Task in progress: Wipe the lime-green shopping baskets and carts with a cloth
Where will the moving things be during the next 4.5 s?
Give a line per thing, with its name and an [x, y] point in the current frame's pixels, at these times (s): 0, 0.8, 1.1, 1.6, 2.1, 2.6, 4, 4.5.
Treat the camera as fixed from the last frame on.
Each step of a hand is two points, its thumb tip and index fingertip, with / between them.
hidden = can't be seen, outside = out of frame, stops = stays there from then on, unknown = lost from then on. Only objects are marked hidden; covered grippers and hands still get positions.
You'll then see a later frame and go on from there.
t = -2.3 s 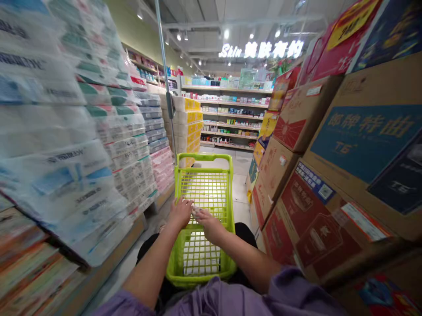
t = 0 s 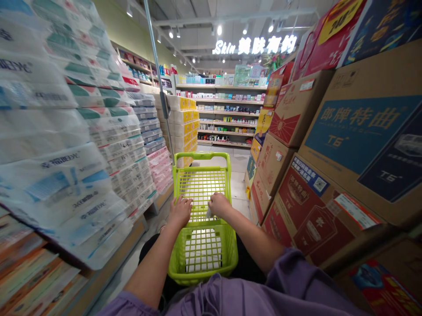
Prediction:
small grey-white cloth: [210, 211] [213, 197] [210, 202] [212, 194] [205, 207] [205, 208] [205, 210] [208, 203]
right hand: [209, 203]/[209, 206] [217, 206]/[208, 195] [215, 212]/[206, 204] [218, 202]/[208, 196] [211, 210]/[202, 208] [205, 215]/[203, 202] [211, 214]/[201, 207] [211, 211]/[203, 202]

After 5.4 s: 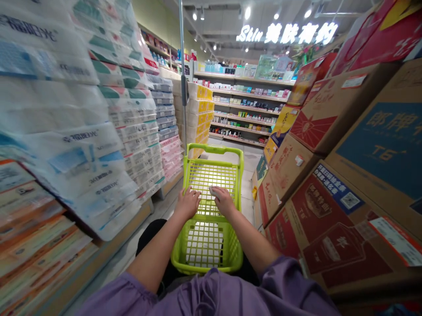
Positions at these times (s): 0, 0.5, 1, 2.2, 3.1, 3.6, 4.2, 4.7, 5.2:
small grey-white cloth: [212, 190] [208, 201] [205, 208] [210, 207] [207, 206] [210, 199] [213, 202] [208, 204] [221, 194]
right hand: [216, 199]/[208, 190] [214, 208]/[204, 201] [213, 211]/[204, 207] [216, 210]/[207, 207] [215, 210]/[205, 206] [218, 206]/[208, 201] [218, 206]/[209, 201] [215, 209]/[204, 203] [224, 199]/[216, 194]

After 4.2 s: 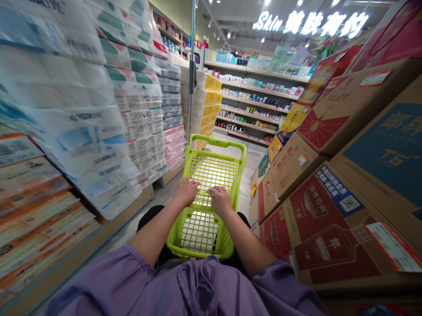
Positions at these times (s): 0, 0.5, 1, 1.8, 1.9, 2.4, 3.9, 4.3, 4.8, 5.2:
small grey-white cloth: [210, 192] [205, 194] [219, 186] [206, 195] [206, 195] [207, 194] [214, 184] [208, 193] [204, 197] [205, 197]
right hand: [215, 197]/[206, 192] [212, 200]/[202, 193] [221, 191]/[214, 185] [212, 199]/[202, 192] [212, 199]/[201, 193] [214, 199]/[204, 193] [219, 193]/[212, 183] [215, 200]/[204, 191] [211, 202]/[200, 196] [211, 203]/[201, 197]

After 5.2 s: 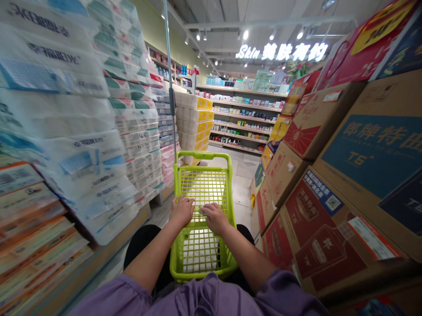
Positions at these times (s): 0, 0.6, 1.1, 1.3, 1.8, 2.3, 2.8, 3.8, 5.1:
small grey-white cloth: [203, 211] [193, 182] [201, 187] [201, 191] [203, 200] [208, 199] [208, 200] [206, 204] [206, 205]
right hand: [210, 216]/[199, 210] [199, 191]/[190, 183] [207, 193]/[197, 187] [209, 196]/[197, 190] [212, 202]/[199, 200] [217, 207]/[206, 198] [213, 206]/[205, 201] [212, 208]/[203, 204] [212, 209]/[203, 205]

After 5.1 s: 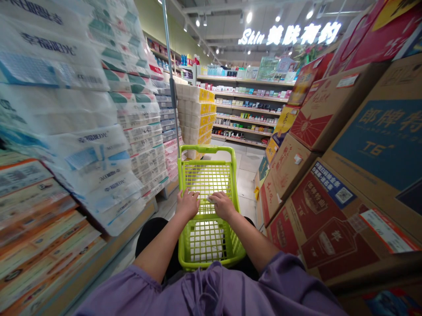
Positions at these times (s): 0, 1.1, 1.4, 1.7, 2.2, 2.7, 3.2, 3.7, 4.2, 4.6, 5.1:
small grey-white cloth: [210, 198] [211, 207] [203, 211] [206, 215] [217, 205] [216, 206] [224, 183] [223, 192] [223, 203] [223, 207] [224, 193]
right hand: [217, 203]/[208, 199] [218, 210]/[207, 206] [211, 215]/[200, 212] [212, 218]/[203, 216] [220, 207]/[215, 206] [221, 208]/[214, 207] [229, 193]/[221, 184] [228, 201]/[221, 192] [227, 208]/[223, 204] [227, 212]/[223, 208] [229, 197]/[223, 196]

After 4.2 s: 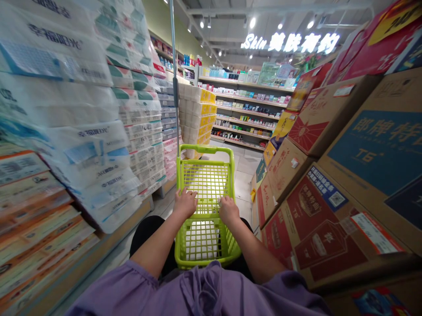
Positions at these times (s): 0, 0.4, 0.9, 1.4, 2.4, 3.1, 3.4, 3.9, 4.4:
small grey-white cloth: [220, 203] [220, 207] [221, 193] [222, 187] [221, 194] [225, 191] [222, 189] [222, 189] [219, 190]
lime-green shopping basket cart: [206, 209] [206, 209] [206, 210] [204, 203] [204, 208] [207, 207] [206, 206] [206, 205] [205, 199]
left hand: [197, 199]/[198, 194] [197, 199]/[198, 194] [197, 199]/[198, 193] [195, 192]/[197, 187] [191, 201]/[193, 194] [194, 205]/[195, 197] [193, 204]/[193, 198] [197, 201]/[196, 195] [194, 179]/[193, 170]
right hand: [224, 208]/[220, 204] [224, 212]/[220, 209] [226, 198]/[221, 196] [226, 191]/[221, 189] [224, 195]/[220, 197] [229, 195]/[222, 192] [227, 192]/[221, 190] [228, 192]/[220, 190] [224, 193]/[216, 190]

